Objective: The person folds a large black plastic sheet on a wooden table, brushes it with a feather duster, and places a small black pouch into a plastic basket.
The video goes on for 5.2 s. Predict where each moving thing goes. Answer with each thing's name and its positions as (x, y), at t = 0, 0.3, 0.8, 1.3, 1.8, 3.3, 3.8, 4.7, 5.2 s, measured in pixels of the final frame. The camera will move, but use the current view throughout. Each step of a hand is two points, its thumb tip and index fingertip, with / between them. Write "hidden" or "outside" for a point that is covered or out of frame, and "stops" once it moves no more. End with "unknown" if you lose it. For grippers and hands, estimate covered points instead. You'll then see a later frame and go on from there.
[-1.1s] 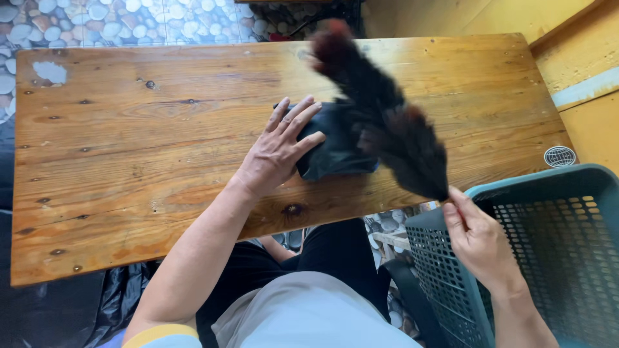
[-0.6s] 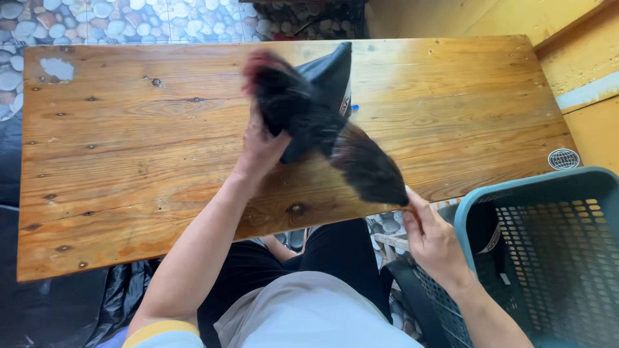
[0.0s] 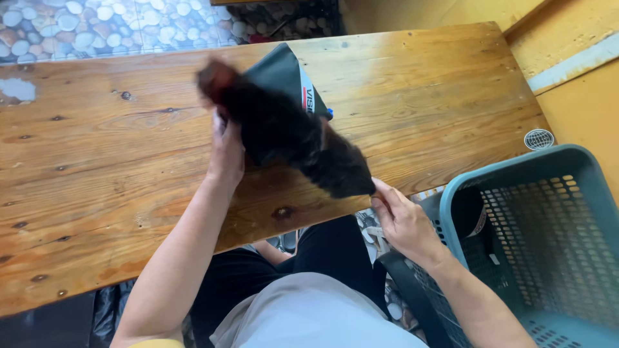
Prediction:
feather duster with orange handle: (302, 140) (414, 73) (456, 68) (489, 127) (489, 127) (489, 127) (489, 127) hidden hidden
small black VISION pouch: (280, 95) (270, 103) (284, 108) (420, 150) (596, 204) (512, 247) (511, 252) hidden hidden
left hand: (238, 98)/(235, 94) (237, 93)/(231, 91) (253, 100)/(249, 93) (371, 151)/(372, 136) (462, 230)/(471, 211) (472, 238)/(469, 226) (416, 226)/(416, 209) (169, 202)/(153, 198) outside
right hand: (379, 195)/(375, 174) (439, 124)/(446, 115) (451, 114)/(477, 97) (432, 177)/(416, 167) (571, 225)/(555, 212) (445, 238)/(471, 225) (538, 204)/(553, 201) (191, 207)/(180, 189) (95, 215)/(91, 208)

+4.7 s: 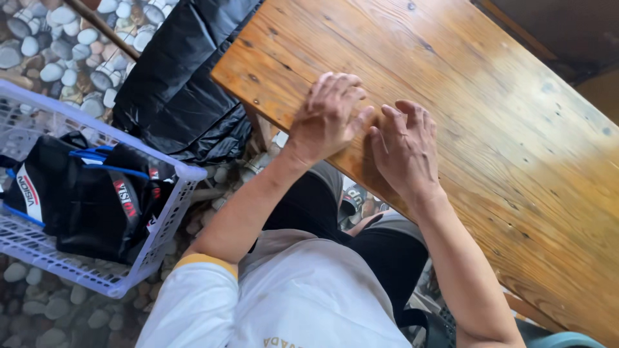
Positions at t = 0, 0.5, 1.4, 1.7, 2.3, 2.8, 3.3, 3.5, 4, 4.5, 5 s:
large folded black plastic sheet: (198, 92) (198, 92) (198, 92) (206, 77) (201, 66) (164, 115) (168, 158) (168, 181) (15, 193) (213, 104) (452, 125)
left hand: (370, 110)/(362, 96) (219, 32)/(224, 26) (189, 106)/(171, 101) (181, 101)/(164, 94) (186, 79)/(180, 78) (131, 111)/(130, 105) (139, 153)/(137, 143) (122, 176)/(120, 159) unknown
right hand: (374, 130)/(385, 109) (316, 68)/(320, 61) (318, 67)/(322, 59) (318, 65)/(322, 57) (320, 61)/(323, 59) (258, 110)/(250, 99) (232, 127)/(249, 144) (240, 119)/(235, 130) (166, 69)/(174, 76) outside (507, 207)/(488, 216)

